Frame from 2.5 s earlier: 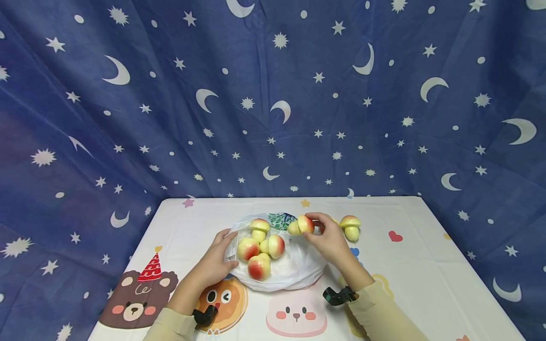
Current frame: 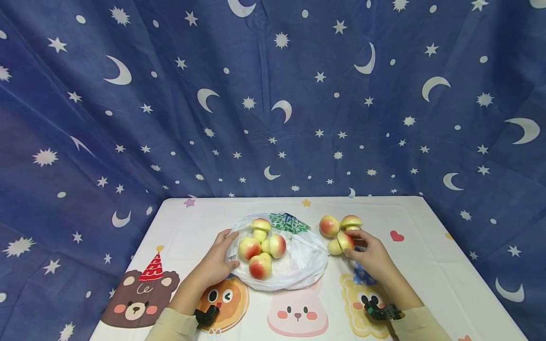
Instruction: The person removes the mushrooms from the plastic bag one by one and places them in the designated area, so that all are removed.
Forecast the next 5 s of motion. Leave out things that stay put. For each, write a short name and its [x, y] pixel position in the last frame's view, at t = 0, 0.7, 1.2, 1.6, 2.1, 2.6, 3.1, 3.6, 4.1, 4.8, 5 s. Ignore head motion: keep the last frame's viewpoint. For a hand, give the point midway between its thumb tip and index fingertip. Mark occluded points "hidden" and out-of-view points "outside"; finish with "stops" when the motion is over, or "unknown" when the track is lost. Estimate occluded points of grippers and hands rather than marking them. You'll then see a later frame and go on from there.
right hand: [344, 240] [343, 240] [346, 239] [349, 237] [352, 231] [338, 229] [316, 233] [300, 238] [290, 240] [281, 241] [280, 242]

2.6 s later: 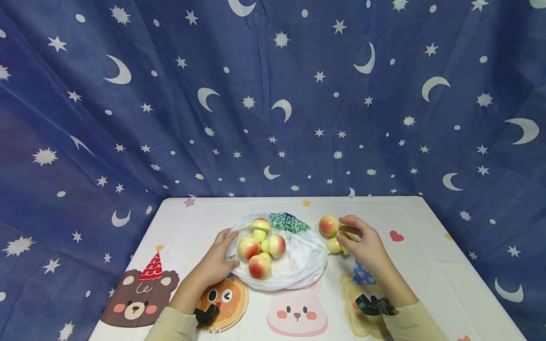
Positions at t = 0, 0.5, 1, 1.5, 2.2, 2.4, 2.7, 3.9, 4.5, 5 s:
yellow toy mushroom with red cap: [275, 246] [275, 246] [275, 246] [275, 246] [275, 246] [275, 246] [274, 246] [276, 244] [283, 245] [290, 241]
right hand: [338, 229] [315, 233] [300, 238] [290, 240] [281, 241] [279, 242] [277, 242] [276, 242] [284, 242] [291, 240]

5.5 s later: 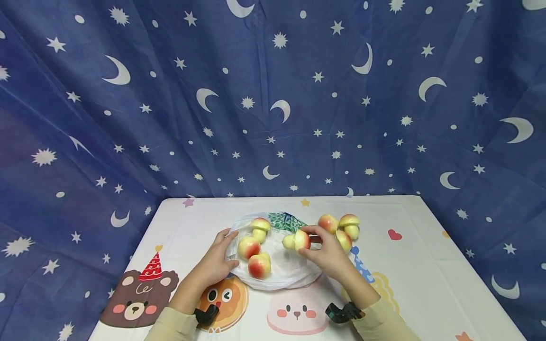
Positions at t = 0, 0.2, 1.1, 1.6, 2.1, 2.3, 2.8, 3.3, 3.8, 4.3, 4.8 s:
yellow toy mushroom with red cap: [298, 242] [303, 239] [329, 232] [343, 231] [355, 232] [358, 233] [365, 234] [366, 237] [365, 240] stops
right hand: [299, 240] [304, 239] [331, 233] [345, 231] [357, 232] [360, 232] [367, 233] [367, 236] [366, 239] stops

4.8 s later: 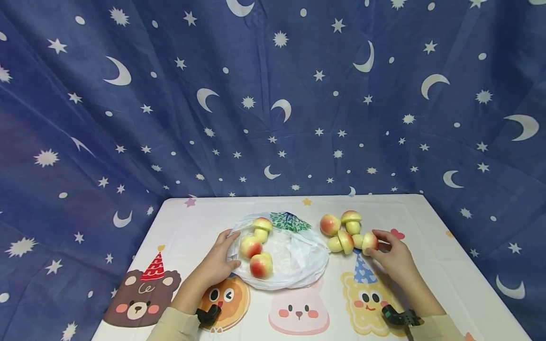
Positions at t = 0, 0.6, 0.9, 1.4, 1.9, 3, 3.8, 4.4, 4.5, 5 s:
right hand: [367, 240] [373, 238] [373, 236] [362, 233] [339, 238] [300, 252] [279, 258] [271, 259] [270, 259] [264, 259]

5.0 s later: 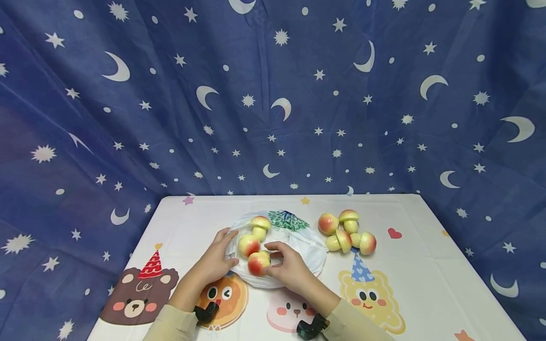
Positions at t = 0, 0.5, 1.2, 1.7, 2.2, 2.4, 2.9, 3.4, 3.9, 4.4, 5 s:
yellow toy mushroom with red cap: [258, 263] [258, 263] [260, 263] [269, 257] [282, 253] [286, 252] [303, 253] [324, 256] [336, 260] [341, 263] [341, 264]
right hand: [263, 258] [259, 258] [260, 260] [269, 256] [282, 251] [287, 250] [304, 250] [325, 253] [337, 257] [342, 260] [343, 261]

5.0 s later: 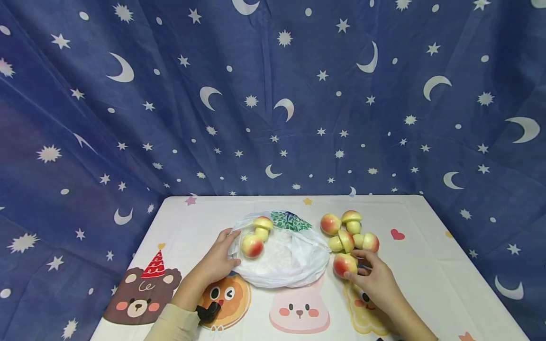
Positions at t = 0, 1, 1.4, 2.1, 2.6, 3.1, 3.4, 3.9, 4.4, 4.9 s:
right hand: [346, 262] [349, 259] [353, 257] [349, 247] [336, 243] [313, 246] [300, 245] [284, 244] [272, 244] [261, 244]

